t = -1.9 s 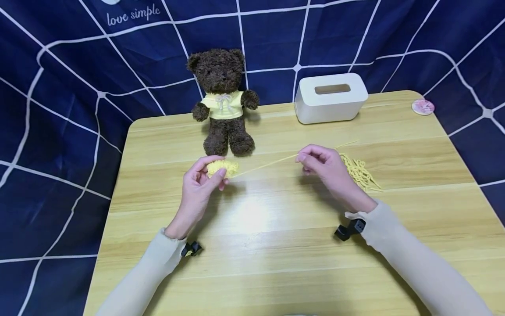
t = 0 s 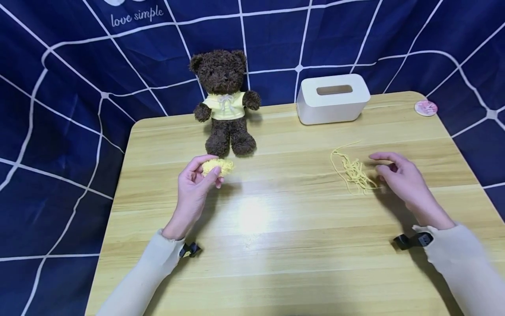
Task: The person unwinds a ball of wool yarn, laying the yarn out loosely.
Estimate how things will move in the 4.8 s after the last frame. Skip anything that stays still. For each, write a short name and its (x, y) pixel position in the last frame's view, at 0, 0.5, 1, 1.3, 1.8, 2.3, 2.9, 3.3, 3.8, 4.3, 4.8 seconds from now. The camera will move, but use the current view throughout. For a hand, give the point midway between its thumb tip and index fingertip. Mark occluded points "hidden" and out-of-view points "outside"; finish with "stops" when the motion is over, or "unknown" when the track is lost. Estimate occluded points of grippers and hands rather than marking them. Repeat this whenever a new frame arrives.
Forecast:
right hand: (381, 161) (357, 154) (301, 165) (267, 174) (285, 170) (359, 141) (422, 138) (421, 156) (389, 169) (371, 158) (294, 171)

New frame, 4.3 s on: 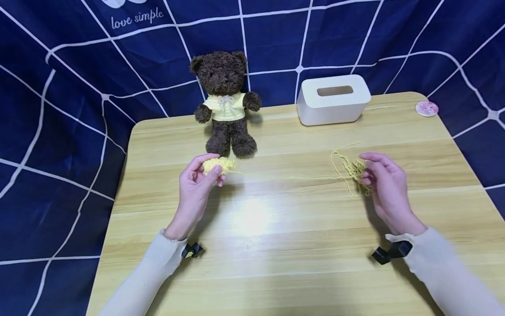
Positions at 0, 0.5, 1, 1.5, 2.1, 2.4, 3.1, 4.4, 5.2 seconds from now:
yellow yarn ball: (219, 165) (222, 167) (221, 166) (221, 168) (205, 172) (204, 174) (211, 172) (215, 179) (217, 177)
left hand: (227, 161) (230, 164) (230, 163) (228, 162) (219, 159) (220, 162) (226, 166) (238, 177) (240, 176)
right hand: (372, 159) (295, 173) (306, 167) (338, 156) (372, 146) (400, 139) (425, 133) (392, 159) (296, 177)

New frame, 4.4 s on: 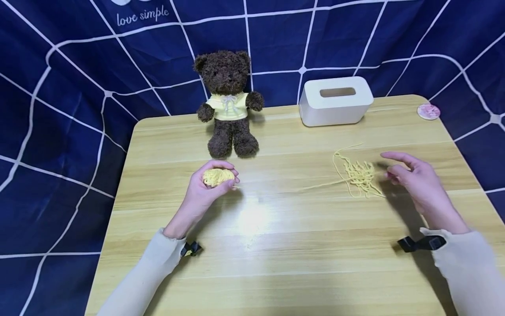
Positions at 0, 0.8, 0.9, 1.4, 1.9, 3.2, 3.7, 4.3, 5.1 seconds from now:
yellow yarn ball: (218, 177) (220, 176) (220, 176) (220, 179) (215, 180) (211, 175) (201, 170) (206, 168) (208, 169)
left hand: (240, 176) (243, 175) (244, 176) (244, 178) (239, 178) (230, 172) (219, 162) (225, 162) (229, 163)
right hand: (394, 161) (299, 178) (289, 184) (306, 189) (351, 168) (467, 142) (435, 159) (401, 157) (293, 177)

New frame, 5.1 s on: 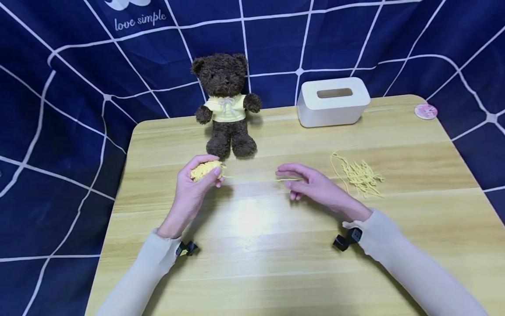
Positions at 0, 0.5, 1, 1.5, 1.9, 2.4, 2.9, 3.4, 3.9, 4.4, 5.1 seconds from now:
right hand: (291, 178) (312, 174) (370, 147) (418, 136) (443, 138) (405, 167) (376, 167) (300, 178) (310, 178) (371, 150) (437, 145)

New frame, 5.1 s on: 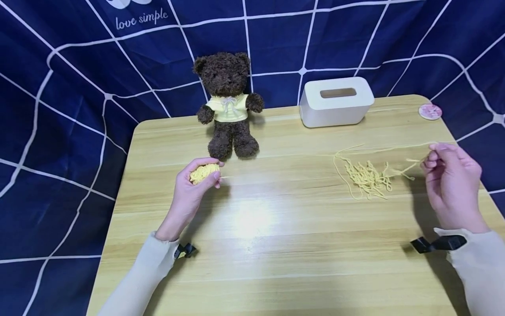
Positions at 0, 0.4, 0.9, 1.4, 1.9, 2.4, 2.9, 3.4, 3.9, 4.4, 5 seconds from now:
yellow yarn ball: (204, 173) (202, 171) (202, 170) (205, 171) (207, 172) (207, 172) (209, 173) (212, 174) (212, 175) (216, 169) (211, 168)
left hand: (225, 168) (222, 166) (223, 165) (225, 166) (229, 168) (227, 168) (228, 169) (230, 171) (230, 177) (230, 171) (221, 165)
right hand: (444, 147) (428, 159) (399, 167) (335, 169) (284, 193) (325, 170) (368, 152) (397, 145) (421, 141) (428, 143) (432, 148)

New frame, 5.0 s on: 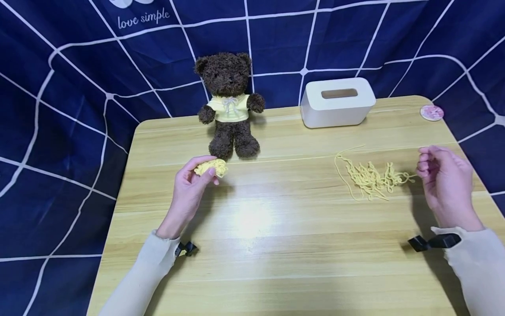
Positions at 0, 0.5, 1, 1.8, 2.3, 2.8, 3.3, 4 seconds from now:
yellow yarn ball: (211, 168) (212, 169) (214, 167) (219, 166) (216, 166) (218, 164) (229, 179) (213, 173)
left hand: (222, 165) (222, 165) (224, 164) (228, 163) (225, 163) (224, 163) (237, 176) (231, 174)
right hand: (434, 149) (404, 162) (358, 163) (296, 180) (310, 187) (355, 167) (381, 149) (404, 138)

